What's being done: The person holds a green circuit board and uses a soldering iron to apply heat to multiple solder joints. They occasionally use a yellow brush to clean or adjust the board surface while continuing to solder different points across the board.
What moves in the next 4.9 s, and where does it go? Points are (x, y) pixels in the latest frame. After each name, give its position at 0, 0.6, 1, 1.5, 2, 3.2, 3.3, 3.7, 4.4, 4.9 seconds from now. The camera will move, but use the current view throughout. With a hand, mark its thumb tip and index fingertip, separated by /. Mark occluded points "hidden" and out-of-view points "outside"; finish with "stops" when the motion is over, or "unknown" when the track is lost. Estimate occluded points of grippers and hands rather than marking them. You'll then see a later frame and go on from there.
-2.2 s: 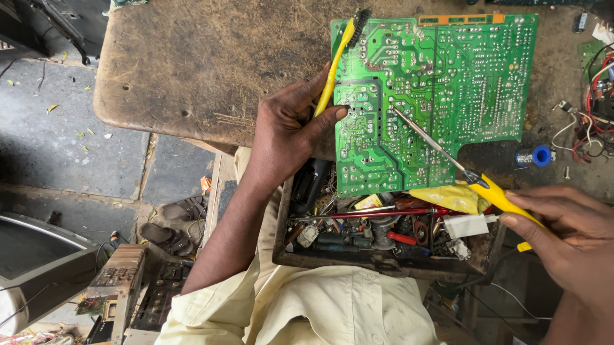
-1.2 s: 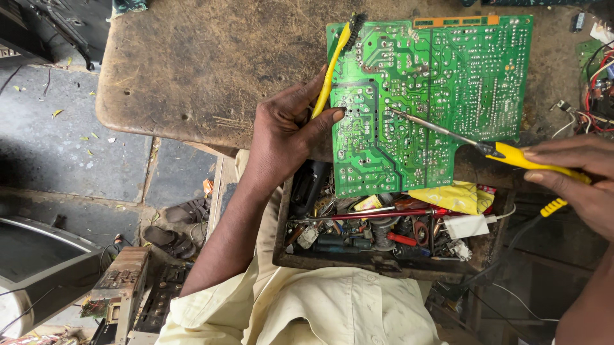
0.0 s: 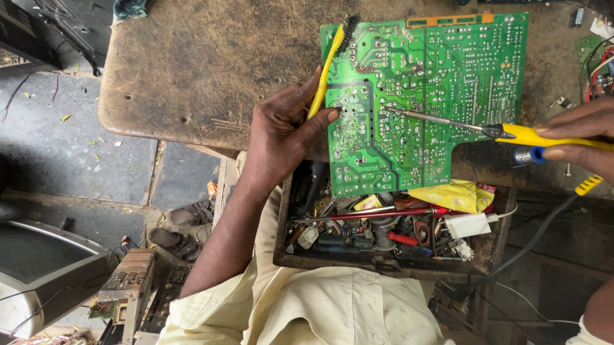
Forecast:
green circuit board: (423, 100) (422, 99) (423, 100) (423, 103) (423, 103) (423, 103) (423, 103) (421, 107) (418, 96) (427, 87)
yellow-handled soldering iron: (506, 133) (500, 143) (494, 143) (488, 145) (483, 147) (561, 154) (567, 155) (550, 199) (552, 217) (504, 226)
yellow toothbrush: (321, 84) (321, 85) (319, 88) (338, 113) (356, 124) (374, 176) (384, 176) (316, 97) (347, 174) (288, 166)
left hand: (335, 116)/(324, 68) (334, 118)/(324, 68) (333, 115)/(320, 67) (342, 135)/(333, 93) (353, 157)/(351, 109) (361, 192)/(359, 195) (357, 171)/(352, 153) (344, 105)/(326, 85) (369, 161)/(366, 152) (320, 162)/(314, 169)
right hand: (528, 145)/(519, 124) (534, 164)/(532, 146) (533, 167)/(531, 150) (522, 165)/(522, 150) (517, 167)/(518, 150) unknown

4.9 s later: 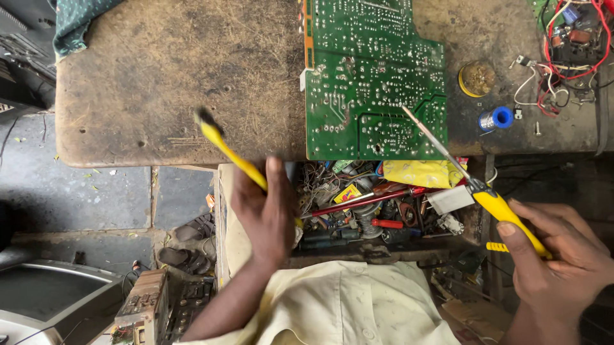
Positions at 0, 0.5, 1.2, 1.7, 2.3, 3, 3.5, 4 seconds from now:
yellow-handled soldering iron: (482, 193) (478, 192) (468, 186) (463, 192) (466, 187) (462, 189) (452, 188) (452, 187)
yellow toothbrush: (249, 170) (289, 117) (295, 125) (297, 125) (298, 123) (297, 122) (297, 121) (298, 112)
left hand: (280, 160)/(278, 168) (329, 129)/(311, 129) (334, 135)/(316, 136) (335, 136)/(319, 134) (337, 136)/(322, 132) (336, 135)/(319, 133) (334, 133)/(316, 136) (309, 127)/(293, 100)
right hand: (507, 220)/(520, 208) (502, 219)/(514, 206) (493, 215)/(507, 198) (485, 221)/(497, 201) (492, 225)/(497, 199) (491, 223)/(493, 199) (477, 222)/(483, 198) (475, 220)/(482, 195)

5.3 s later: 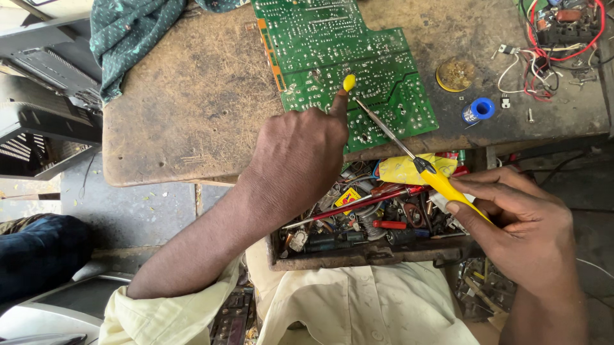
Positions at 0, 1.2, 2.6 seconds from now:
green circuit board: (338, 69) (338, 69) (359, 70)
yellow-handled soldering iron: (428, 172) (536, 166) (453, 154)
yellow toothbrush: (342, 98) (360, 176) (231, 59)
left hand: (321, 128)/(341, 86) (330, 153)/(334, 131) (249, 69)/(243, 49)
right hand: (454, 204)/(455, 181) (563, 213)/(568, 192) (486, 179)/(490, 163)

